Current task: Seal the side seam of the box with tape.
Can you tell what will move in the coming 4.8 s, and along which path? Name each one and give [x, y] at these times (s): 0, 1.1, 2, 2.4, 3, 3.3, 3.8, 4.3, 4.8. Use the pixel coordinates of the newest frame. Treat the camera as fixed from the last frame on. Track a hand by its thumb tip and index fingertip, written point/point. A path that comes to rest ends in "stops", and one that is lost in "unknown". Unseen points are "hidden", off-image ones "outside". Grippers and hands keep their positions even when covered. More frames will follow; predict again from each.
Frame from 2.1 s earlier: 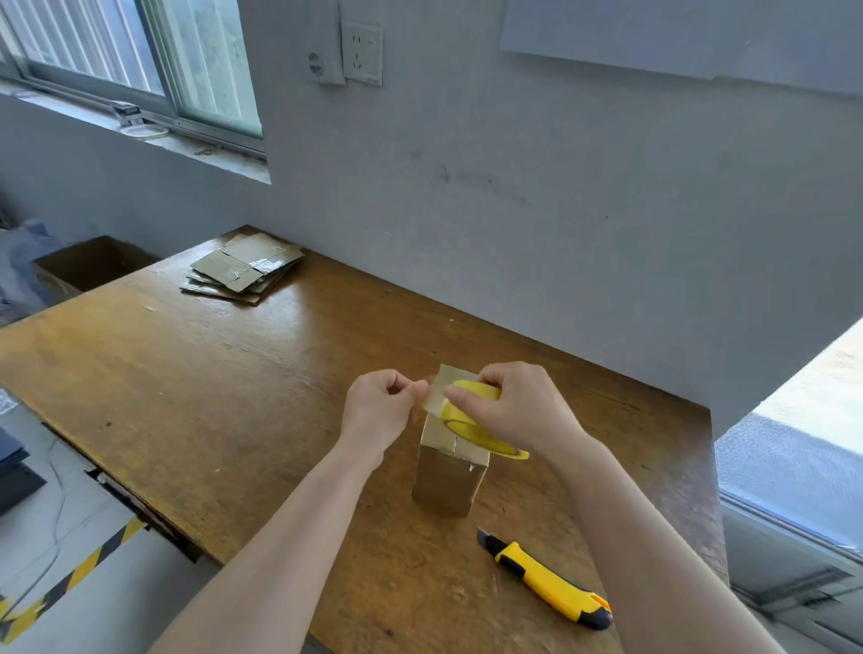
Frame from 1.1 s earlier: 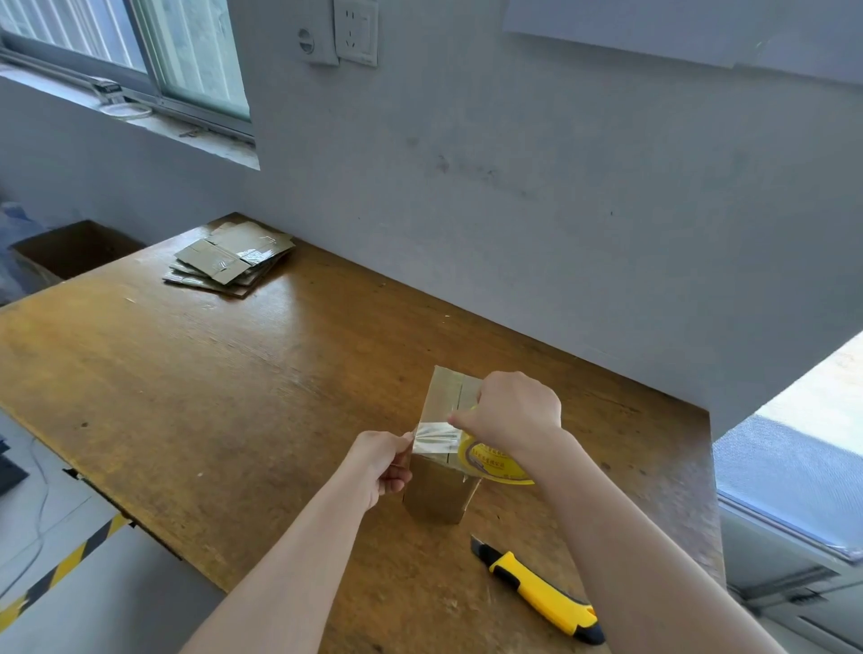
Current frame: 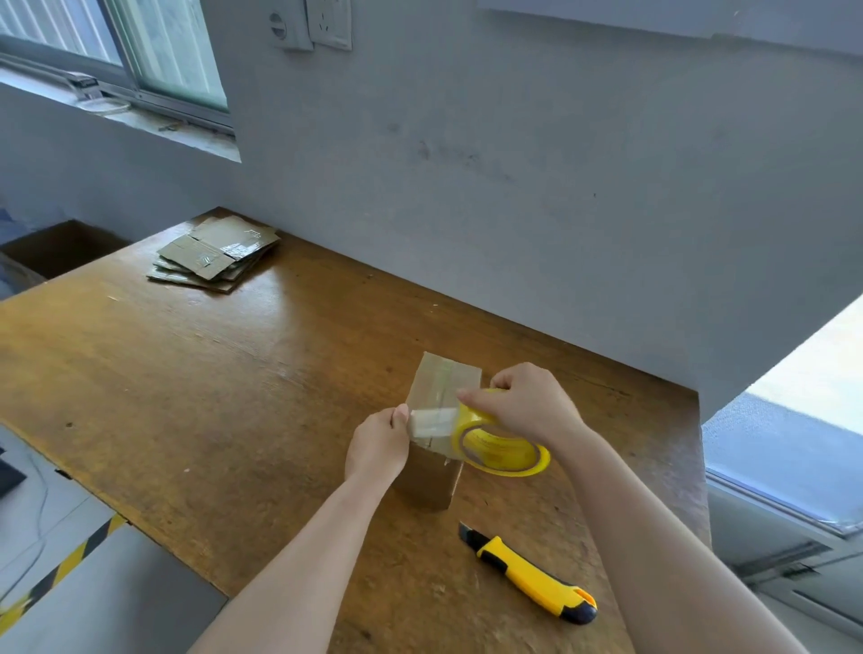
small brown cardboard box: [440, 429] [444, 420] [438, 401] stops
yellow packing tape roll: [499, 436] [501, 475] [426, 497] [429, 492] [428, 487] [422, 484] [416, 484] [406, 489] [401, 489]
yellow and black utility knife: [531, 576] [531, 576] [531, 576] [531, 576] [531, 576] [521, 573] [504, 484] [481, 452] [482, 453]
left hand: [395, 400]/[405, 412] [435, 411]/[416, 404] [422, 411]/[406, 369] [423, 431]/[405, 375] [422, 452]/[401, 451] [415, 453]/[403, 444] [407, 449]/[403, 445] stops
right hand: [460, 388]/[504, 412] [474, 425]/[493, 450] [420, 450]/[425, 474] [415, 458]/[421, 464] [420, 488]/[426, 469] [469, 547]/[501, 501] [468, 461]/[471, 457] [423, 437]/[450, 444] [458, 444]/[459, 456]

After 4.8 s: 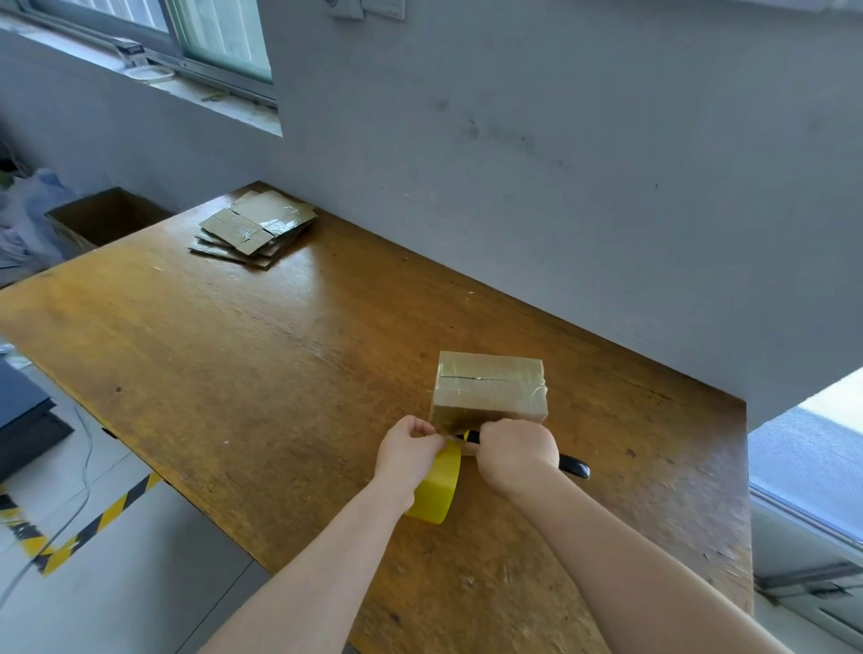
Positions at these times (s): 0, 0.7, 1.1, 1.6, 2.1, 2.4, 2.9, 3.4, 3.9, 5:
small brown cardboard box: [489, 394] [482, 388] [480, 389] [483, 391] [484, 392] [484, 394] [475, 390] [462, 392] [453, 410] [405, 502]
yellow packing tape roll: [436, 480] [433, 480] [434, 480] [429, 483] [420, 487] [419, 490] [395, 514] [404, 479] [395, 457] [395, 452]
yellow and black utility knife: [522, 452] [521, 536] stops
left hand: [442, 436]/[437, 431] [435, 433]/[435, 434] [437, 432]/[432, 435] [439, 433]/[431, 437] [437, 435]/[434, 440] [427, 433]/[424, 432] [419, 459]/[410, 468] [421, 426]/[422, 433] [407, 402]/[406, 410] [402, 398]/[405, 395]
right hand: [495, 440]/[495, 452] [446, 426]/[461, 385] [441, 423]/[454, 392] [439, 420]/[454, 393] [441, 426]/[457, 399] [441, 419]/[454, 394] [430, 429]/[449, 392] [456, 396]/[445, 341] [442, 417]/[467, 367] [408, 385]/[408, 392]

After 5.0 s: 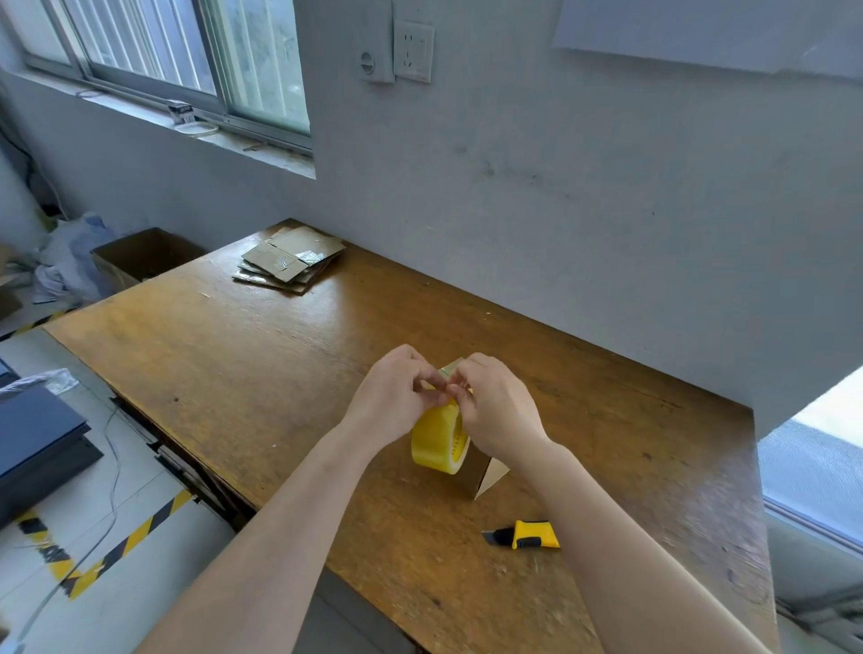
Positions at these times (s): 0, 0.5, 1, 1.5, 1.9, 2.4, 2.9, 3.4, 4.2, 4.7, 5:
small brown cardboard box: [475, 452] [475, 452] [475, 452] [489, 419] [470, 420] [458, 425] stops
yellow packing tape roll: [441, 436] [452, 389] [500, 392] [541, 398] [532, 436] [516, 425] [497, 426] [495, 424] [501, 424] [503, 427] [508, 427]
left hand: [446, 389]/[449, 387] [418, 346]/[424, 356] [413, 339]/[424, 349] [474, 382]/[475, 390] [459, 368]/[464, 380] [410, 398]/[419, 407] [408, 418]/[414, 422] [423, 411]/[413, 426] [402, 423]/[409, 421] [433, 403]/[434, 410] [435, 401]/[439, 430]
right hand: [451, 378]/[450, 385] [426, 404]/[448, 418] [479, 358]/[504, 381] [525, 365]/[547, 388] [501, 379]/[527, 407] [471, 384]/[507, 403] [450, 388]/[483, 395] [455, 387]/[487, 397] [455, 389]/[487, 402] [459, 382]/[487, 397] [474, 377]/[502, 406]

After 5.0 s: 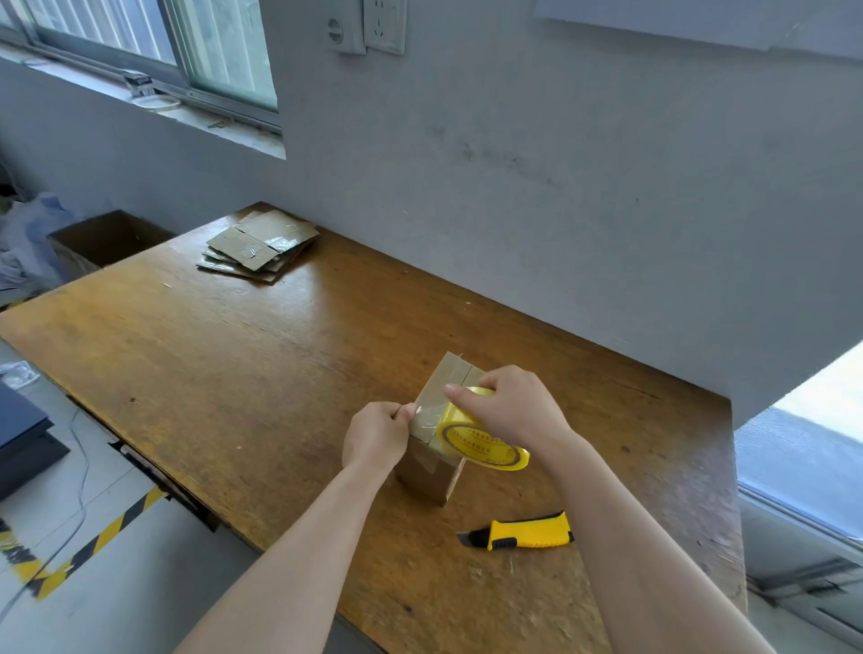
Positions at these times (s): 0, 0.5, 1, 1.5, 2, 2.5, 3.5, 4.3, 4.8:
small brown cardboard box: [437, 429] [450, 428] [453, 429] [468, 411] stops
yellow packing tape roll: [481, 432] [514, 480] [504, 480] [470, 480] [462, 505] [457, 496] [443, 495] [433, 489] [433, 494]
yellow and black utility knife: [523, 533] [523, 533] [523, 533] [523, 533] [523, 533] [523, 533] [528, 532] [496, 473] [495, 458]
left hand: [406, 401]/[411, 432] [409, 404]/[406, 435] [414, 397]/[417, 422] [441, 405]/[422, 374] [443, 404]/[428, 369] [442, 443]/[430, 368] [439, 469]/[428, 457] [429, 453]/[422, 447] [433, 456]/[423, 451]
right hand: [445, 378]/[475, 408] [489, 423]/[510, 451] [483, 427]/[498, 447] [466, 453]/[467, 471] [443, 447]/[447, 477] [425, 489]/[440, 474] [504, 533]/[499, 493] [472, 457]/[467, 446] [449, 447]/[472, 458]

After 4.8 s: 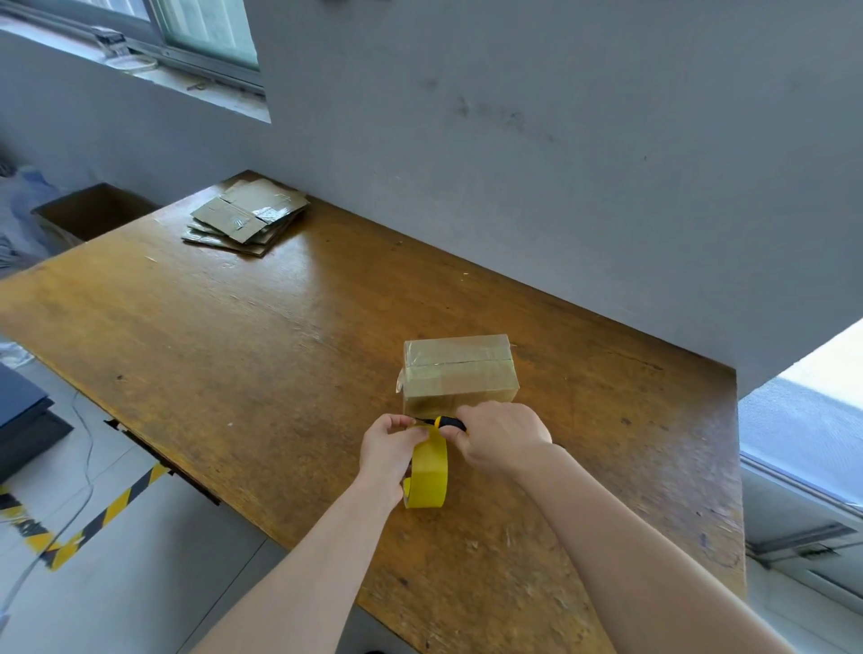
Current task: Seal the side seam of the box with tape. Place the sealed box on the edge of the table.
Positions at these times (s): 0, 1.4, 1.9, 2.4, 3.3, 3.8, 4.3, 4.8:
small brown cardboard box: [458, 375] [462, 377] [462, 376] [462, 381] [464, 384] [462, 388] [469, 389] [465, 361]
yellow packing tape roll: [427, 468] [416, 480] [412, 466] [420, 469] [400, 487] stops
yellow and black utility knife: [488, 433] [505, 507] stops
left hand: [427, 430]/[417, 425] [413, 428]/[420, 433] [430, 434]/[412, 436] [431, 453]/[426, 440] [420, 398]/[394, 354] [412, 372]/[388, 351] [448, 376]/[409, 349] [449, 349]/[416, 325]
right hand: [442, 421]/[467, 432] [419, 418]/[431, 366] [433, 416]/[431, 362] [427, 401]/[429, 344] [439, 392]/[432, 346] [497, 355]/[519, 328] [493, 363]/[516, 363] [526, 365]/[538, 362]

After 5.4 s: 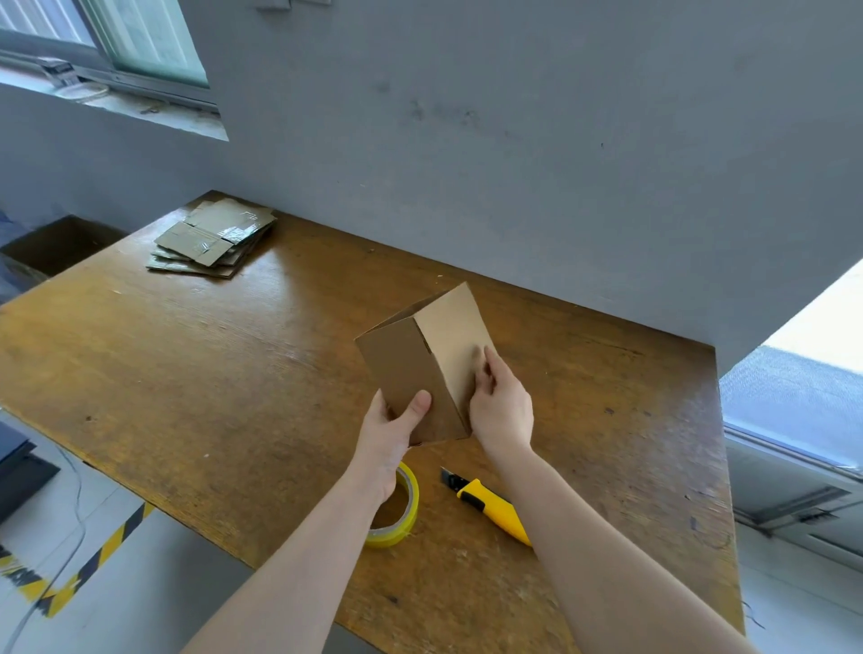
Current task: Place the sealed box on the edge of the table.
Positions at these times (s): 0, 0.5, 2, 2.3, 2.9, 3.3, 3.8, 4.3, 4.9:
small brown cardboard box: [430, 364] [425, 373] [594, 373] [649, 363] [696, 351] [696, 342] [708, 334] [708, 334] hidden
left hand: [432, 395]/[414, 377] [424, 388]/[401, 377] [600, 379]/[592, 316] [650, 350]/[660, 304] [700, 332]/[697, 333] [699, 336]/[708, 311] [609, 333]/[605, 301] [373, 338]/[361, 298] [11, 380]/[1, 344]
right hand: [486, 368]/[489, 342] [459, 387]/[474, 365] [632, 383]/[648, 339] [697, 377]/[693, 357] [751, 361]/[733, 359] [747, 352]/[740, 334] [668, 342]/[686, 303] [461, 341]/[465, 286] [152, 357]/[160, 302]

